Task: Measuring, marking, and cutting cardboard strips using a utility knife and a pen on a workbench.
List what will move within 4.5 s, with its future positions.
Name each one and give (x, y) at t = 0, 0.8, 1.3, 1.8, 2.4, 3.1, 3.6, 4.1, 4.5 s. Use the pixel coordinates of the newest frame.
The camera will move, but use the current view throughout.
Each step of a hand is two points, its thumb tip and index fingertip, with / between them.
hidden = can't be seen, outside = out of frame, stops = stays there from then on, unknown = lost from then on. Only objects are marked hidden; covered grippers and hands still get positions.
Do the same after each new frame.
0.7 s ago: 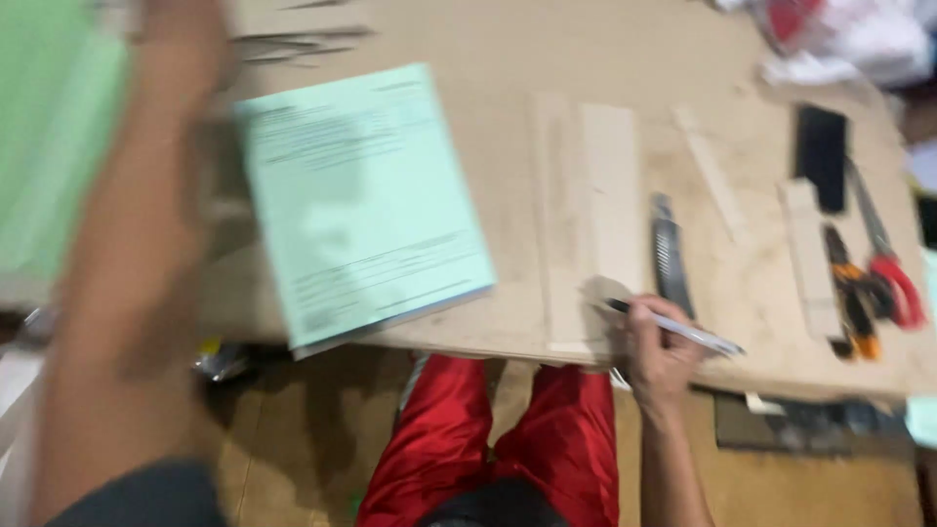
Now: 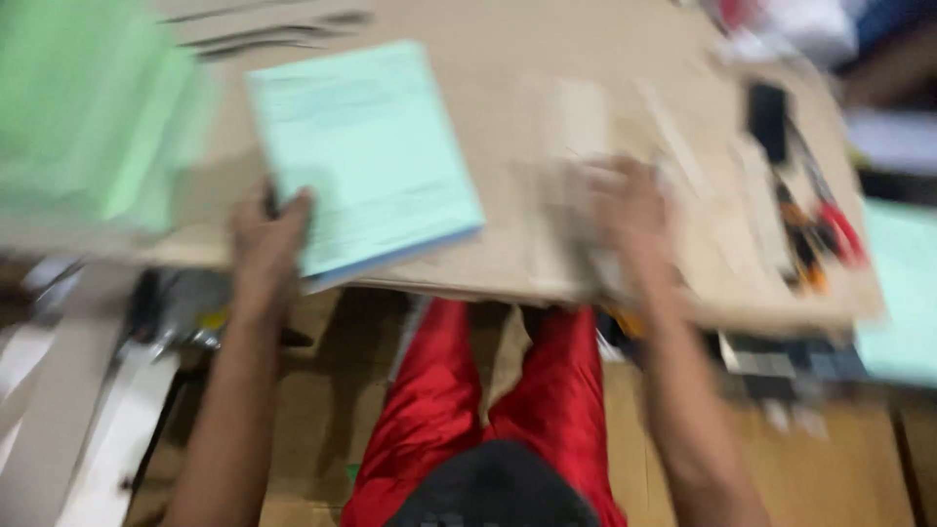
white pen with black grip: (662, 181) (677, 200) stops
stack of mint-green printed forms: (366, 161) (395, 165) (432, 317) (810, 435) outside outside outside outside outside
left hand: (312, 191)/(277, 181) (339, 189)/(319, 156) (376, 390)/(379, 366) (775, 401)/(676, 333) (826, 367)/(817, 330) (570, 406)/(564, 377) (506, 409)/(501, 385) (555, 415)/(547, 389) (510, 422)/(488, 410)
right hand: (608, 194)/(620, 160) (527, 204)/(524, 169) (522, 379)/(512, 338) (785, 505)/(779, 465) outside outside outside outside (892, 380)/(895, 380)

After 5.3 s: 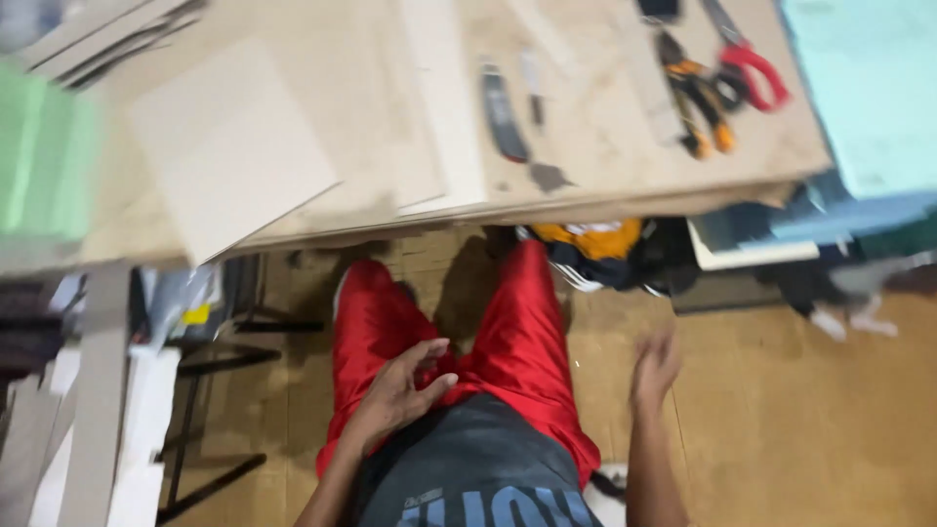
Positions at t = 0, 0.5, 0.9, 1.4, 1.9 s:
white cloth: hidden hidden hidden (481, 305) (511, 334)
left hand: (451, 380)/(447, 343) (412, 383)/(410, 347) (410, 384)/(406, 353) (455, 277)/(490, 270) (409, 404)/(420, 394)
right hand: (662, 333)/(657, 330) (595, 362)/(590, 367) (596, 173)/(602, 160) (459, 297)/(482, 316) (497, 195)/(519, 147)

